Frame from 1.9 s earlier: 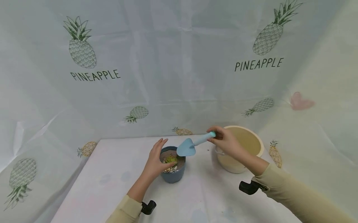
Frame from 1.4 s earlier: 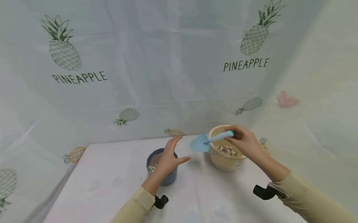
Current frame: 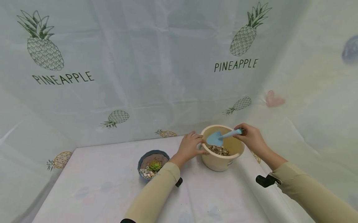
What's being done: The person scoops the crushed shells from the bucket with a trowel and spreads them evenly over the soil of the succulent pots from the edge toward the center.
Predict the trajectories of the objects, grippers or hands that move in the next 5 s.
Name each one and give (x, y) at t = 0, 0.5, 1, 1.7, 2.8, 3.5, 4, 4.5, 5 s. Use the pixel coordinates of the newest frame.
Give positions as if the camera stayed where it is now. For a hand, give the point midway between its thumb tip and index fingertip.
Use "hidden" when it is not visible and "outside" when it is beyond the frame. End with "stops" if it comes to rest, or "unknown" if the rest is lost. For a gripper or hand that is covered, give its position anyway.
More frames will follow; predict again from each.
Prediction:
light blue trowel: (223, 136) (221, 137) (225, 137) (229, 141) (231, 148) (229, 149) (228, 149) (226, 139) (223, 140)
right hand: (237, 134) (233, 136) (236, 138) (240, 140) (240, 144) (236, 144) (236, 141) (237, 132) (234, 139)

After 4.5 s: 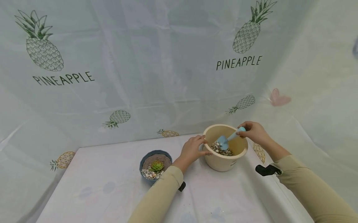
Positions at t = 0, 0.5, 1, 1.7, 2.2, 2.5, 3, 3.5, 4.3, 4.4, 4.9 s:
light blue trowel: (229, 139) (226, 140) (224, 144) (225, 146) (225, 146) (226, 145) (228, 144) (231, 143) (230, 137) (229, 136) (220, 136)
beige bucket of crushed shells: (224, 147) (224, 148) (224, 148) (224, 148) (224, 147) (224, 148) (223, 147) (222, 146) (219, 145) stops
right hand: (240, 132) (237, 138) (236, 143) (239, 141) (242, 139) (245, 139) (248, 139) (253, 138) (254, 134) (253, 134) (244, 135)

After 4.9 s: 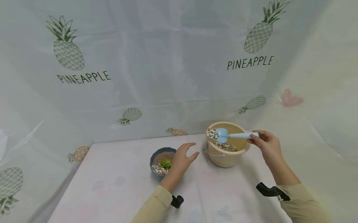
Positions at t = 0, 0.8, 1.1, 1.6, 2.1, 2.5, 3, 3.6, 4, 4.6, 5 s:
light blue trowel: (230, 136) (206, 143) (197, 145) (183, 151) (176, 159) (174, 164) (174, 164) (173, 167) (171, 168) (170, 167) (169, 164)
left hand: (199, 149) (165, 152) (155, 155) (156, 166) (158, 163) (158, 165) (159, 165) (158, 169) stops
right hand: (254, 135) (228, 139) (218, 141) (204, 148) (196, 158) (194, 162) (193, 163) (190, 165) (189, 164) (187, 162) (182, 155)

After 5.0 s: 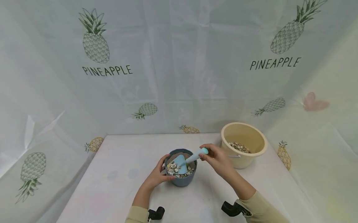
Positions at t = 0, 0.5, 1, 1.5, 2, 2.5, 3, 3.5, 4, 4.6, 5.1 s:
light blue trowel: (186, 161) (183, 157) (182, 154) (182, 152) (185, 149) (186, 150) (197, 149) (225, 140) (253, 136) (257, 138) (255, 139)
left hand: (173, 167) (172, 166) (172, 166) (172, 166) (172, 166) (172, 166) (171, 160) (201, 151) (229, 148) (235, 146) (234, 144)
right hand: (200, 153) (194, 147) (191, 143) (192, 141) (195, 139) (197, 139) (212, 140) (245, 137) (276, 138) (277, 141) (270, 141)

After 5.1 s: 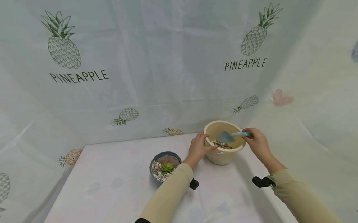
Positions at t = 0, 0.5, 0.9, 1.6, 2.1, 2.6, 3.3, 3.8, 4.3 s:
light blue trowel: (233, 135) (232, 136) (228, 138) (223, 142) (224, 143) (227, 143) (229, 141) (231, 140) (230, 138)
right hand: (246, 135) (242, 135) (236, 137) (232, 141) (237, 139) (243, 137) (249, 135) (253, 135) (252, 134)

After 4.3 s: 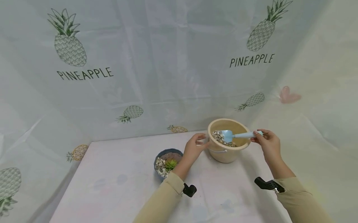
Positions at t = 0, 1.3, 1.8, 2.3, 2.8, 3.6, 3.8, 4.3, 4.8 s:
light blue trowel: (235, 136) (194, 150) (187, 153) (188, 158) (190, 163) (192, 164) (193, 164) (184, 164) (178, 166)
blue pot with succulent: (169, 165) (169, 165) (169, 168) (168, 168) (169, 169) (171, 170) (171, 171) stops
left hand: (209, 139) (156, 163) (160, 169) (161, 167) (162, 168) (165, 173) (164, 174) (162, 179) (165, 174)
right hand: (258, 132) (216, 142) (208, 145) (209, 153) (212, 158) (215, 160) (215, 161) (204, 158) (194, 155)

